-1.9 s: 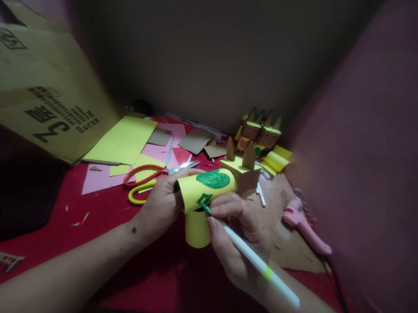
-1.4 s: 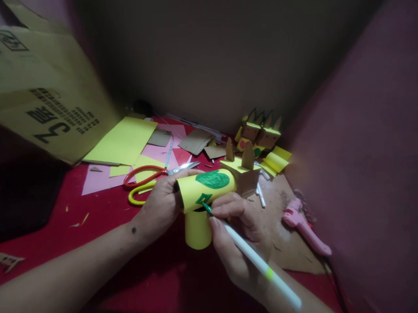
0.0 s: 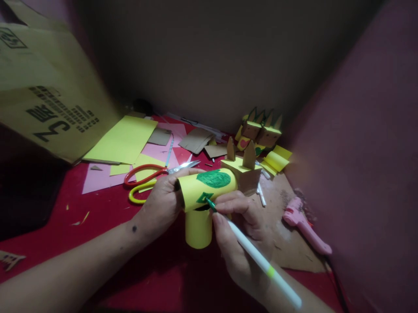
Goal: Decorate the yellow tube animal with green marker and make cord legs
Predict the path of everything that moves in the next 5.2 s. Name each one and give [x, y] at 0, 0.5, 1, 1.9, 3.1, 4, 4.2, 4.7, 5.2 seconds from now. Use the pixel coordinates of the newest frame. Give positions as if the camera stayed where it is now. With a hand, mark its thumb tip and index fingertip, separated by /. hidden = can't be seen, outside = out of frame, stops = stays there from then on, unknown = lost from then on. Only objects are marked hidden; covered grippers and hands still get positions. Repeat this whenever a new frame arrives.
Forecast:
yellow tube animal with cardboard head: [217, 186] [216, 186] [217, 186] [216, 185] [216, 185] [216, 184] [216, 185] [215, 182] [207, 170]
green marker with white barrel: [253, 252] [254, 251] [254, 251] [261, 251] [245, 261] [247, 265] [245, 262] [256, 261] [288, 192]
left hand: [210, 186]/[210, 173] [212, 188]/[213, 174] [211, 186]/[213, 174] [214, 186]/[216, 175] [207, 187]/[212, 175] [210, 184]/[214, 174] [209, 183]/[213, 174] [211, 181]/[215, 171] [202, 167]/[208, 164]
right hand: [217, 217]/[218, 216] [217, 217]/[217, 219] [215, 217]/[215, 220] [224, 216]/[223, 217] [209, 223]/[197, 220] [211, 225]/[197, 223] [210, 224]/[197, 222] [221, 221]/[213, 215] [269, 164]/[270, 158]

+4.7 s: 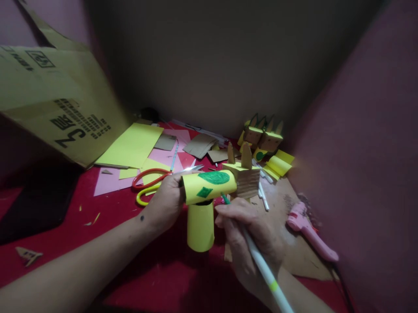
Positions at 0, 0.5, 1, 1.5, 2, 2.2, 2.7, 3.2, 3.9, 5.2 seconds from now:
yellow tube animal with cardboard head: [218, 185] [213, 173] [219, 169] [226, 173] [226, 174] [254, 161] [254, 161] [247, 164] [234, 174] [242, 168]
green marker with white barrel: [257, 258] [289, 195] [261, 200] [252, 195] [265, 193] [275, 189] [270, 189] [256, 197] [244, 203] [263, 190]
left hand: [214, 183]/[218, 175] [206, 171]/[211, 168] [207, 174]/[203, 160] [205, 182]/[205, 167] [173, 145]/[179, 145] [167, 139]/[174, 146] [227, 189]/[225, 176] [238, 192]/[238, 185] [220, 192]/[226, 178] [198, 167]/[195, 154]
right hand: [224, 221]/[216, 214] [270, 167]/[271, 162] [247, 182]/[250, 173] [233, 190]/[242, 173] [233, 200]/[240, 173] [243, 183]/[255, 164] [241, 181]/[260, 167] [229, 192]/[249, 167] [227, 201]/[231, 180] [242, 187]/[244, 169]

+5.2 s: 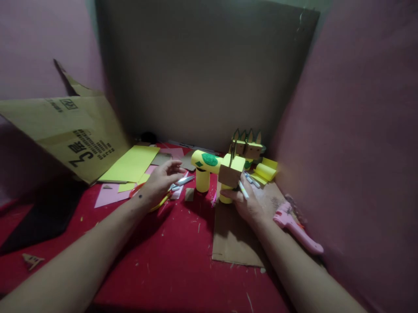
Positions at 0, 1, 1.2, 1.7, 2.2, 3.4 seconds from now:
green marker with white barrel: [243, 190] [244, 209] [251, 209] [262, 216] [237, 215] [230, 226]
small white marker cap: hidden hidden hidden hidden [191, 199] [213, 217]
left hand: [186, 175]/[184, 164] [208, 180]/[209, 172] [199, 177]/[202, 167] [177, 186]/[176, 190] [191, 199]/[189, 203] [212, 215]/[210, 222]
right hand: [224, 188]/[227, 173] [242, 208]/[239, 195] [250, 204]/[247, 193] [251, 198]/[250, 201] [228, 212]/[231, 210] [221, 222]/[216, 227]

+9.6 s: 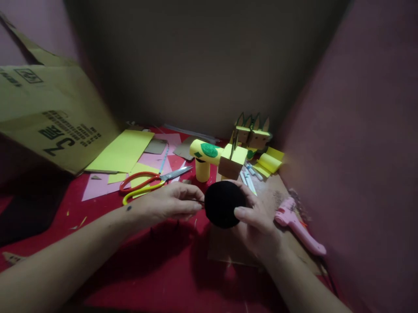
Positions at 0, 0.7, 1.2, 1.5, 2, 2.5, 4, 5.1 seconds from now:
ball of black cord: [225, 204] [223, 226] [201, 233] [190, 235] [182, 231] stops
left hand: [204, 213]/[207, 207] [142, 149]/[145, 151] [133, 138]/[124, 139] [151, 152]/[151, 161] [175, 174]/[167, 188] [182, 200]/[187, 201] [187, 200]/[185, 202] [174, 180]/[167, 187]
right hand: [235, 213]/[229, 185] [238, 204]/[212, 197] [207, 221]/[200, 208] [189, 226]/[190, 203] [173, 186]/[179, 192] [195, 182]/[201, 186] [207, 181]/[211, 184] [191, 186]/[200, 192]

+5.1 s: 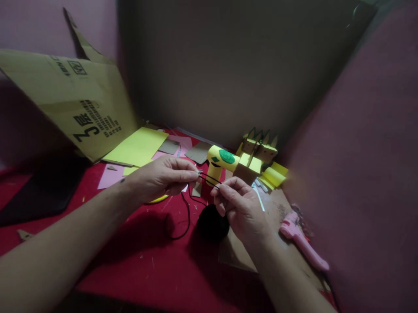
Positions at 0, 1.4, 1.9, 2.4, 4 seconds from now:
left hand: [202, 178]/[194, 184] [197, 174]/[192, 178] [193, 169]/[190, 171] [188, 167]/[186, 171] [183, 186]/[176, 192]
right hand: [220, 184]/[224, 192] [218, 195]/[221, 184] [195, 205]/[192, 204] [198, 201]/[199, 210] [204, 196]/[203, 202]

